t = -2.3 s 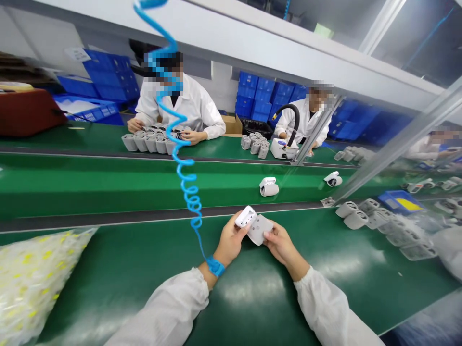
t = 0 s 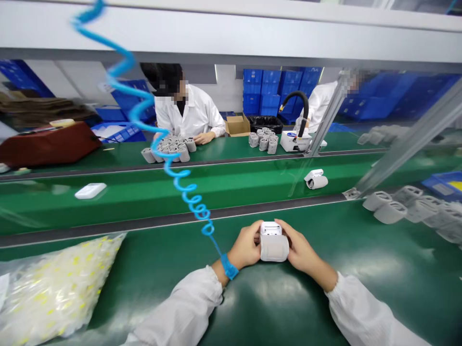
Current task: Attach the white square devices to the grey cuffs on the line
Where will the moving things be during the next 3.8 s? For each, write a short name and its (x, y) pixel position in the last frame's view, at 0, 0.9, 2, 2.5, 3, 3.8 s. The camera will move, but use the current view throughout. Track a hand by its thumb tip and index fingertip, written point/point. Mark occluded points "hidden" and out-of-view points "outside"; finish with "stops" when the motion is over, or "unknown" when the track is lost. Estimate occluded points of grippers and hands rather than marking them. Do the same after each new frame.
white square device: (271, 229) (245, 180) (285, 172) stops
grey cuff: (274, 248) (252, 190) (291, 180) stops
white square device: (90, 190) hidden (83, 184) (68, 176) (250, 222) (259, 213)
grey cuff: (391, 212) (393, 213) hidden (305, 227) (269, 236) (278, 224)
left hand: (274, 247)/(273, 232) (248, 188)/(248, 178) (143, 181)/(129, 181) (169, 185)/(164, 180) (258, 229)/(246, 221) (261, 220)/(258, 212)
right hand: (280, 246)/(273, 222) (388, 209)/(422, 212) unknown

